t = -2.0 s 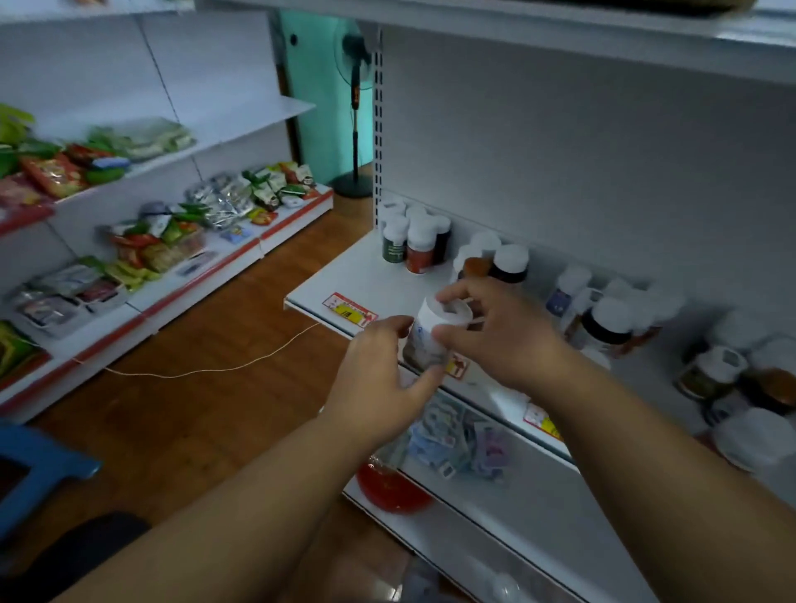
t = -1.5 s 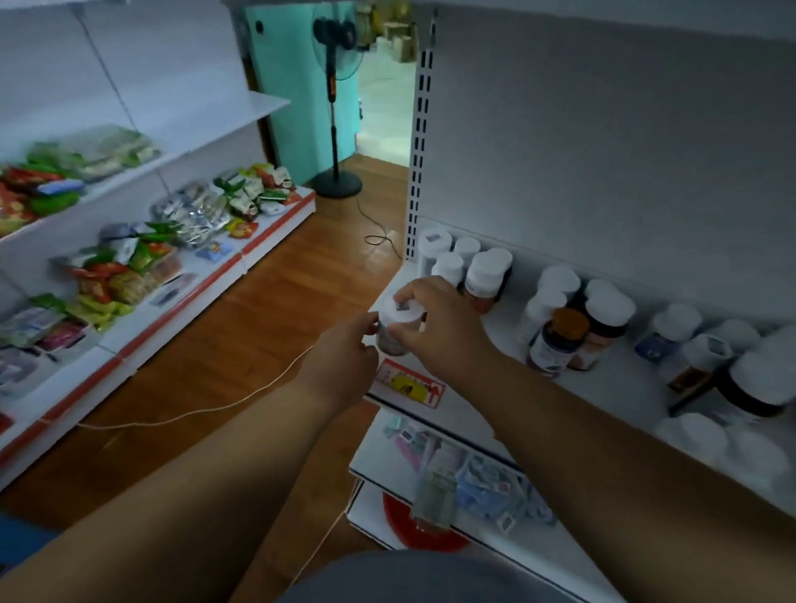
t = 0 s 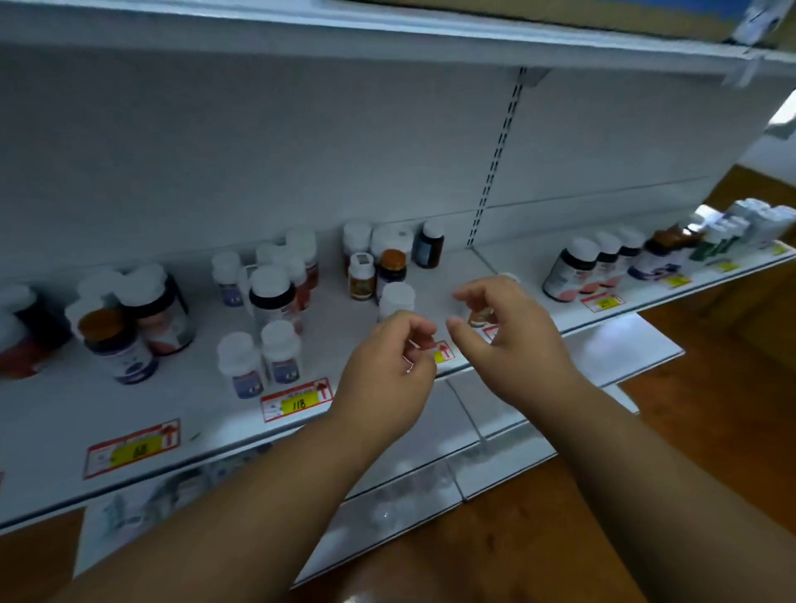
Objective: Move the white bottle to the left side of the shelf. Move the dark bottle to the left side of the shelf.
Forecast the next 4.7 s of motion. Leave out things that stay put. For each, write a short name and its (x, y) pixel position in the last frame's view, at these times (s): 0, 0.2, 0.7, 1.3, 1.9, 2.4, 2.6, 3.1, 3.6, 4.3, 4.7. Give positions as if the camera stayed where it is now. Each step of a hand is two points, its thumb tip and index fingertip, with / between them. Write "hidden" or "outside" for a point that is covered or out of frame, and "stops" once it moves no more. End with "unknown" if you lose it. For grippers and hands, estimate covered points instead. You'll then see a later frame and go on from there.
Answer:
dark bottle with blue label: (429, 245) (429, 245) (443, 236) (470, 231) (318, 295) (87, 406) (100, 417) (98, 408) (90, 405) stops
purple-label bottle with orange cap: (118, 347) (118, 347) (118, 347) (118, 347) (118, 347) (118, 347) (118, 347) (118, 347) (122, 348) (217, 320) (433, 282)
left hand: (427, 353)/(438, 336) (452, 319)/(464, 304) (472, 269)/(482, 254) (498, 235)/(461, 234) (335, 314)/(303, 299) (113, 439)/(57, 397) (131, 435)/(74, 394) (133, 427)/(70, 393) (100, 421)/(33, 408) (229, 354)/(184, 313) (475, 300)/(430, 265)
right hand: (451, 320)/(456, 297) (470, 281)/(473, 264) (454, 224)/(454, 214) (473, 204)/(464, 203) (300, 245)/(295, 251) (52, 400)/(14, 388) (73, 410)/(38, 395) (74, 400)/(48, 387) (106, 350)/(102, 324) (167, 264)/(186, 262) (437, 234)/(430, 225)

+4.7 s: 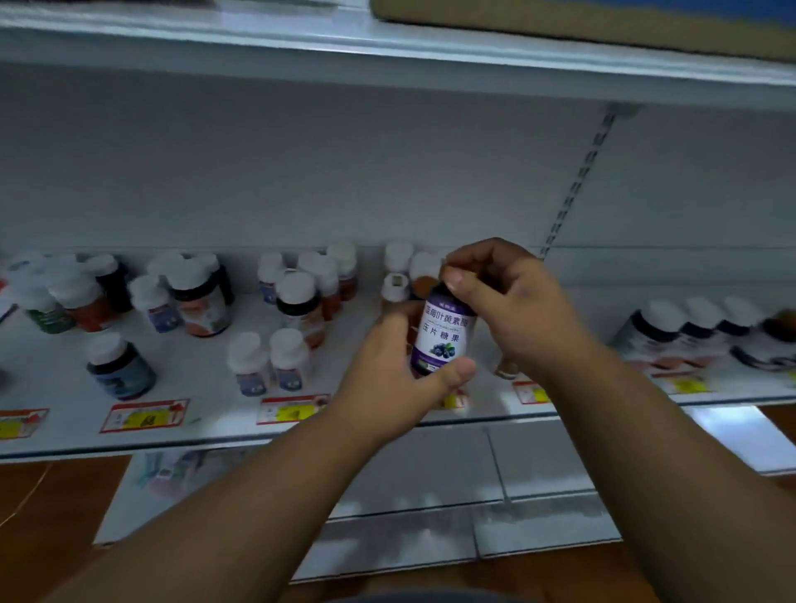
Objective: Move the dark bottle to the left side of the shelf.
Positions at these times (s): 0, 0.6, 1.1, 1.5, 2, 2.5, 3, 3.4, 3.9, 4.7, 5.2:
purple-label bottle with orange cap: (443, 326) outside outside outside (758, 300) (761, 305) hidden hidden hidden hidden hidden
wide white jar: (449, 276) (449, 276) (449, 276) (449, 276) (449, 276) (449, 276) (449, 276) (449, 276) (448, 271) (529, 271) (557, 342)
left hand: (474, 359)/(441, 307) outside outside outside outside outside (755, 337)/(747, 317) (549, 334)/(530, 313) (504, 315)/(493, 297) (534, 292)/(525, 291) (594, 400)/(540, 348)
right hand: (447, 276)/(445, 264) outside outside outside (787, 298)/(784, 288) (787, 291)/(781, 291) (769, 279)/(763, 271) (529, 286)/(514, 257) (455, 272)/(460, 258) (567, 253)/(524, 244) (590, 317)/(570, 310)

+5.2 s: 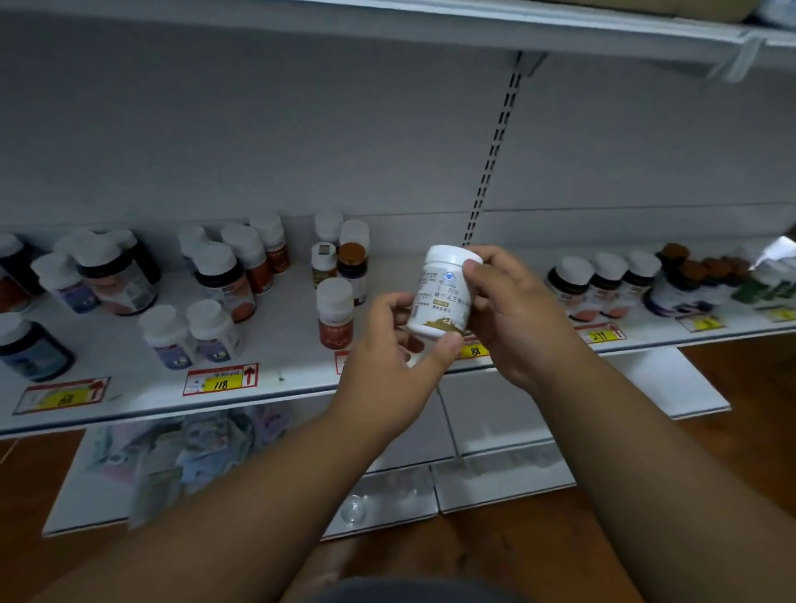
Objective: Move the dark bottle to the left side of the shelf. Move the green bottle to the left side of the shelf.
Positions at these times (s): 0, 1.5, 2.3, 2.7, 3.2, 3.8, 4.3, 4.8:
wide white jar: (443, 293) outside stops
large dark bottle with pink label: (224, 282) (224, 282) (224, 282) (218, 273) (231, 273) (263, 257) (488, 285) (580, 255)
left hand: (460, 340)/(422, 298) outside outside (56, 309)/(64, 287) (172, 291)/(164, 262) (240, 296)/(214, 252) (498, 332)/(464, 294) (609, 284)/(569, 257)
right hand: (464, 266)/(450, 261) outside outside (153, 259)/(173, 242) (206, 265)/(218, 247) (214, 181)/(272, 219) (520, 232)/(514, 236) (611, 223)/(611, 196)

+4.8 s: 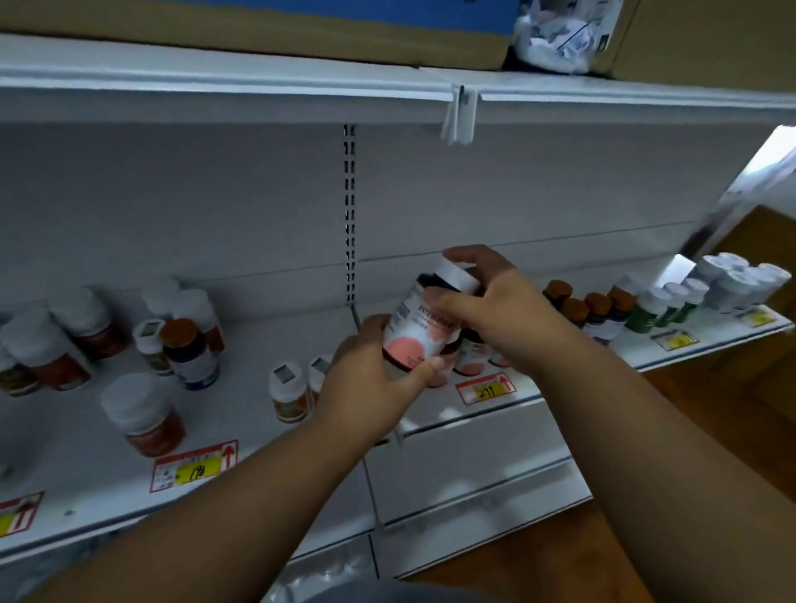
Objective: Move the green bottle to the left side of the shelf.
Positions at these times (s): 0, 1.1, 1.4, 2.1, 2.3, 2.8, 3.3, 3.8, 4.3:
purple-label bottle with orange cap: (189, 354) (189, 354) (189, 354) (188, 354) (184, 355) (280, 332) (639, 342) (632, 255) (574, 286)
left hand: (442, 360)/(407, 325) (455, 342)/(457, 324) (450, 350)/(446, 315) (133, 391)/(128, 364) (125, 384)/(107, 356) (299, 355)/(270, 298) (688, 372)/(626, 302) (631, 309)/(594, 280) (611, 304)/(567, 270)
right hand: (427, 292)/(440, 256) (424, 307)/(419, 303) (409, 294)/(397, 268) (172, 349)/(178, 331) (164, 335)/(173, 326) (281, 291)/(266, 281) (671, 315)/(670, 296) (653, 231)/(668, 234) (582, 291)/(590, 285)

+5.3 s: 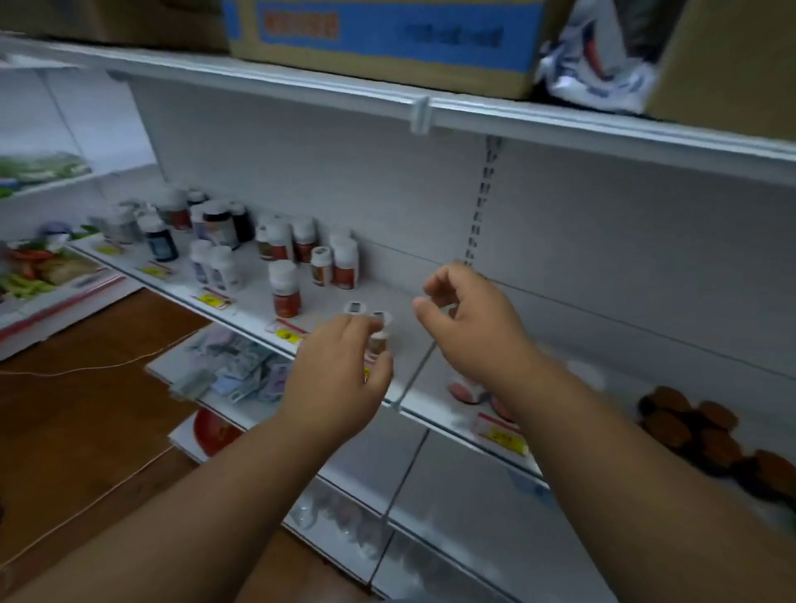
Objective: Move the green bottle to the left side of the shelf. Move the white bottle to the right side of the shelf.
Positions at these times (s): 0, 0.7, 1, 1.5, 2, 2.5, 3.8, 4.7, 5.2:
small white bottle with orange label: (321, 265) (321, 265) (312, 262) (326, 234) (385, 282) (386, 333) hidden hidden hidden
white bottle with red label: (346, 264) (346, 264) (346, 264) (346, 264) (346, 264) (346, 264) (323, 261) (286, 280) (286, 280)
left hand: (385, 351)/(376, 328) (263, 260)/(262, 246) (263, 257)/(264, 244) (275, 238)/(289, 230) (357, 282)/(372, 265) (372, 330)/(389, 306) (277, 285)/(297, 257) (273, 279)/(294, 245) (290, 283)/(310, 256)
right hand: (413, 299)/(424, 295) (300, 237)/(308, 234) (306, 260)/(310, 257) (315, 224)/(334, 216) (394, 267)/(401, 252) (383, 333)/(389, 315) (330, 233)/(335, 232) (319, 229)/(335, 226) (336, 227)/(351, 227)

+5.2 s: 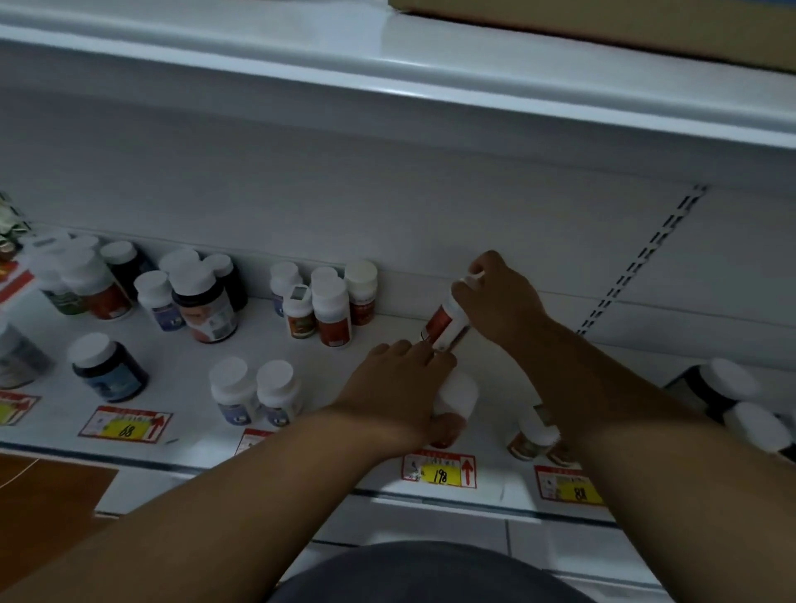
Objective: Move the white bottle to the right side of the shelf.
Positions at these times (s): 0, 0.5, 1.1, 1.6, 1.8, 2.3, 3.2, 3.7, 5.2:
white bottle with red label: (449, 320) (491, 364) (481, 407) (480, 412) (477, 418) stops
white bottle with red label: (332, 311) (332, 311) (332, 311) (332, 311) (332, 311) (329, 301) (359, 315) (415, 319) (395, 354)
left hand: (463, 412)/(454, 348) (467, 417)/(464, 357) (456, 396)/(462, 340) (456, 403)/(459, 339) (420, 424)/(437, 348) (386, 409)/(361, 323) (374, 354)/(360, 318) (407, 401)/(412, 373) (350, 377)/(353, 346)
right hand: (454, 282)/(470, 276) (496, 358)/(503, 335) (483, 405)/(471, 378) (470, 420)/(455, 362) (450, 376)/(435, 332) (329, 307)/(324, 280) (385, 280)/(362, 253) (414, 309)/(405, 278) (383, 246)/(399, 241)

